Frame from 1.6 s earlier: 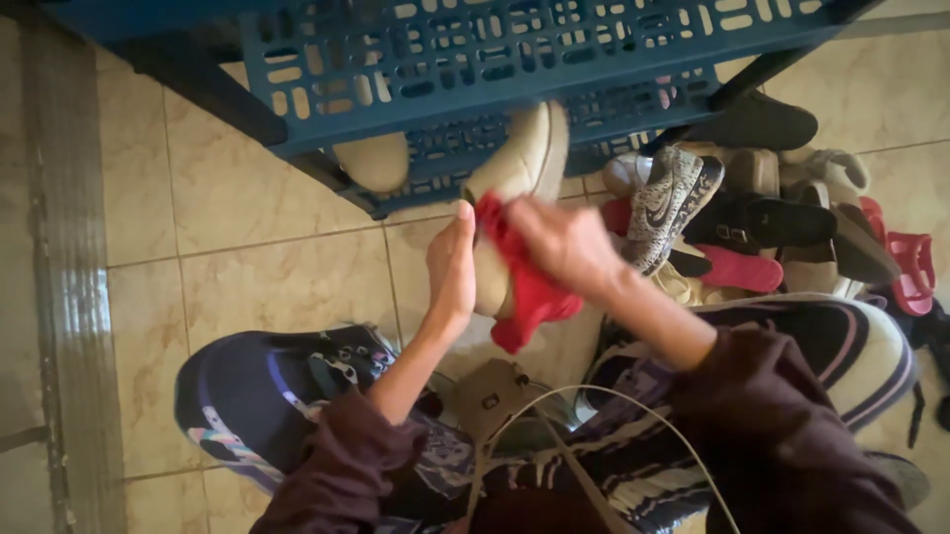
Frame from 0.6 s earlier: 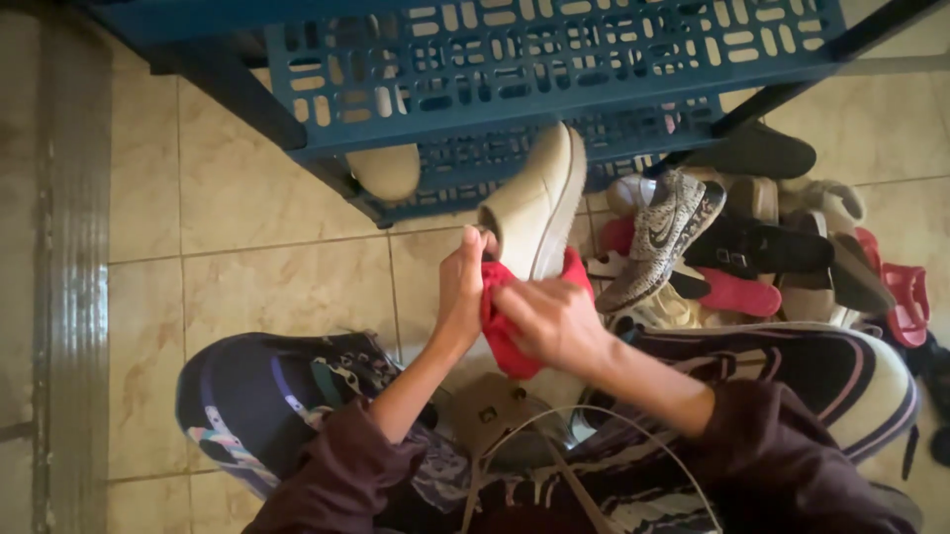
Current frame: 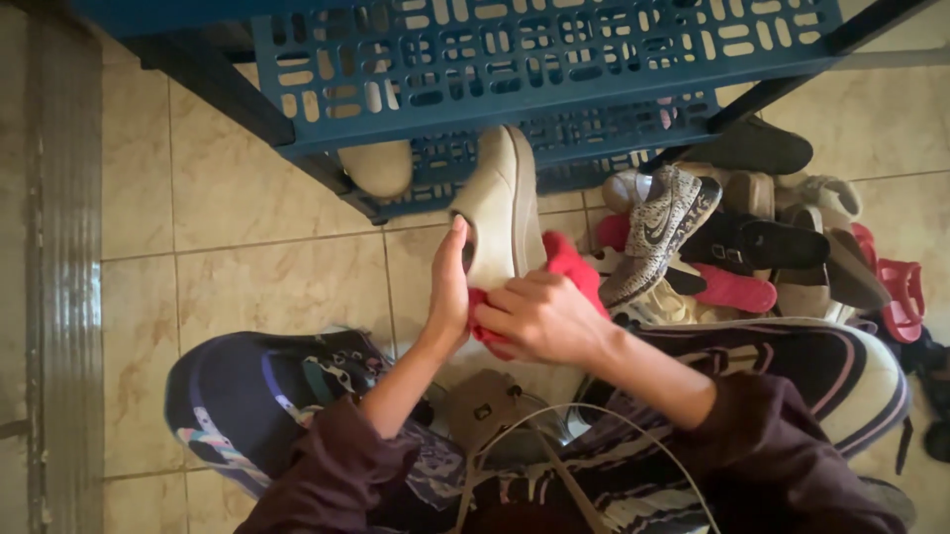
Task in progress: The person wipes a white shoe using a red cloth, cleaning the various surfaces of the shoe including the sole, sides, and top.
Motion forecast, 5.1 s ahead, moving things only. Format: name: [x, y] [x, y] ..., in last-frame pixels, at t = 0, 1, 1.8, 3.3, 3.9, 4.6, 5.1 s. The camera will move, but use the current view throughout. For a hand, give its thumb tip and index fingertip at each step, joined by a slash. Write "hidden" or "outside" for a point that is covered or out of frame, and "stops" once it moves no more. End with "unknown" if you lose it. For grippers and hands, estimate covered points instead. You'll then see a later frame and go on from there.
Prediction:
cream-white wedge shoe: [499, 225] [539, 283] [477, 242] [524, 262] [493, 286] [483, 268] [479, 251]
red cloth: [561, 282] [572, 335] [536, 306] [507, 306] [554, 285] [532, 290] [507, 263]
left hand: [454, 225]/[483, 229] [552, 357]/[527, 339] [537, 307]/[557, 271] [504, 267]/[527, 263] [539, 298]/[557, 280] [521, 281]/[533, 238] [478, 261]/[501, 218]
right hand: [495, 336]/[490, 316] [552, 243]/[550, 233] [531, 236]/[502, 212] [518, 253]/[525, 236] [582, 186]/[586, 199] [529, 222]/[538, 211] [503, 282]/[501, 223]

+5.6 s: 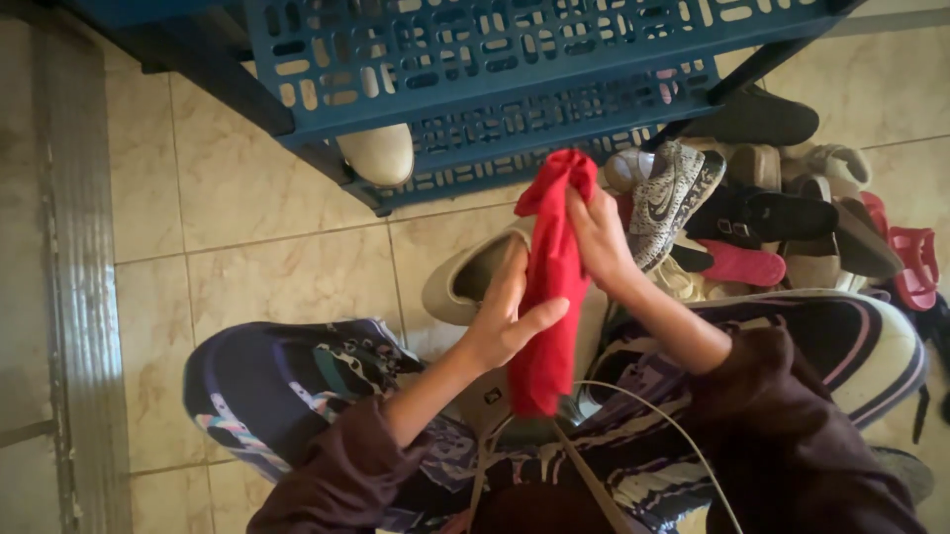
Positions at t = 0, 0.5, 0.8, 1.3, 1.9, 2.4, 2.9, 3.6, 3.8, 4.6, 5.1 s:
cream-white wedge shoe: [487, 274] [479, 231] [508, 234] [525, 231] [517, 187] [504, 237] [507, 227] [528, 215] [525, 225] stops
red cloth: [552, 279] [528, 268] [565, 259] [582, 235] [507, 280] [537, 254] [531, 263] [514, 300] [560, 240] [560, 235] [542, 273]
left hand: [560, 308]/[542, 236] [520, 262]/[530, 213] [473, 209]/[451, 174] [525, 253]/[511, 207] [473, 200]/[473, 199] [504, 221]/[497, 204] [499, 213]/[497, 214] [499, 215]/[499, 223] [517, 229]/[512, 211] [515, 227]/[505, 211] [502, 221]/[496, 210]
right hand: [567, 194]/[549, 191] [518, 255]/[520, 182] [582, 217]/[583, 168] [607, 175]/[600, 155] [497, 280]/[480, 244] [542, 210]/[543, 162] [533, 225]/[536, 175] [521, 295]/[518, 279] [589, 190]/[599, 177] [556, 214]/[565, 198] [531, 261]/[536, 255]

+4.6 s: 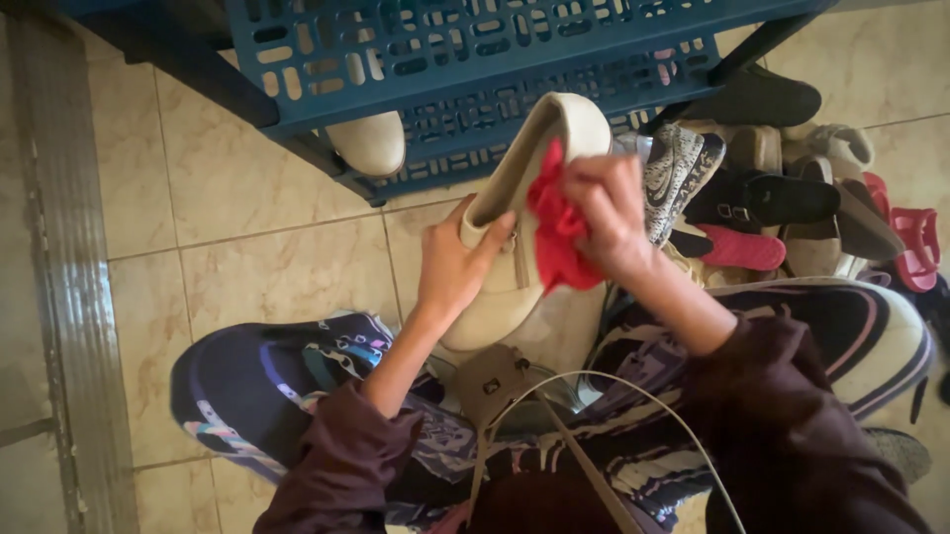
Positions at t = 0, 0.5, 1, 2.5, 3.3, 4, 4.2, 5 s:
cream-white wedge shoe: [522, 223] [518, 220] [529, 233] [548, 214] [522, 199] [530, 201] [538, 202] [518, 224]
red cloth: [558, 225] [539, 265] [583, 214] [589, 248] [579, 240] [578, 224] [579, 198] [552, 209]
left hand: [511, 217]/[501, 201] [498, 211]/[492, 200] [514, 219]/[513, 221] [492, 214]/[550, 220] [490, 221]/[487, 200] [492, 193]/[497, 174] [493, 210]/[514, 197] [502, 229]/[501, 208]
right hand: [554, 203]/[563, 187] [528, 252]/[533, 246] [575, 175]/[589, 157] [593, 187]/[598, 200] [504, 275]/[506, 255] [546, 224]/[533, 200] [545, 252]/[517, 229] [534, 215]/[535, 173]

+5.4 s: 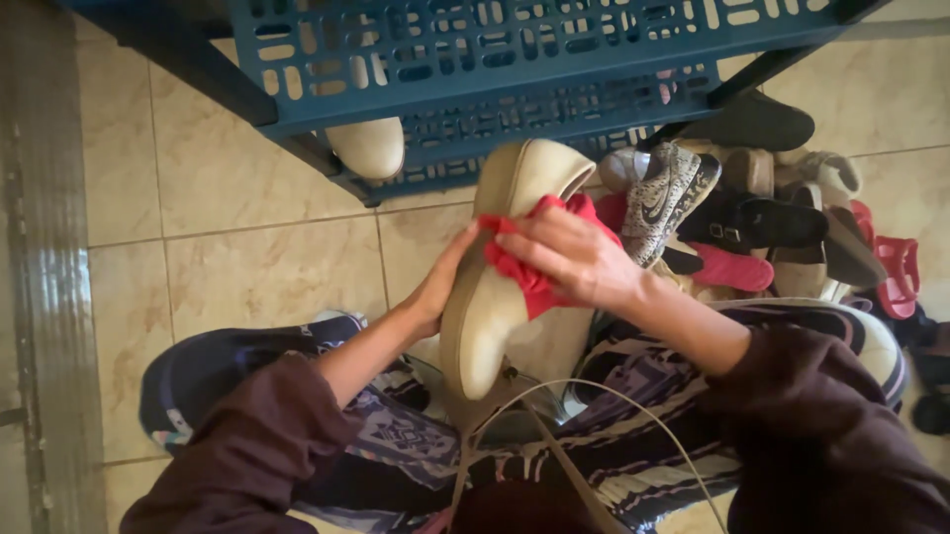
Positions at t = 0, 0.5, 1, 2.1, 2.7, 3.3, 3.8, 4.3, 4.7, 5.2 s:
cream-white wedge shoe: [499, 270] [508, 264] [505, 238] [521, 261] [527, 267] [514, 269] [511, 257] [502, 235] [486, 242] [546, 264]
red cloth: [537, 260] [539, 249] [539, 264] [562, 222] [575, 231] [538, 258] [528, 220] [542, 193] [538, 206] [531, 198]
left hand: [472, 225]/[515, 231] [490, 221]/[487, 201] [471, 212]/[476, 201] [492, 212]/[490, 215] [493, 210]/[496, 218] [491, 211]/[498, 216] [491, 207]/[491, 207] [464, 186]/[469, 183] [444, 201]/[464, 195] [536, 281]/[502, 213]
right hand: [524, 278]/[504, 235] [533, 244]/[521, 217] [500, 291]/[491, 281] [542, 167]/[559, 169] [540, 173]/[565, 175] [501, 242]/[528, 237] [503, 215]/[536, 216] [521, 188]/[541, 153] [520, 229]/[521, 216] [533, 238]/[537, 214]

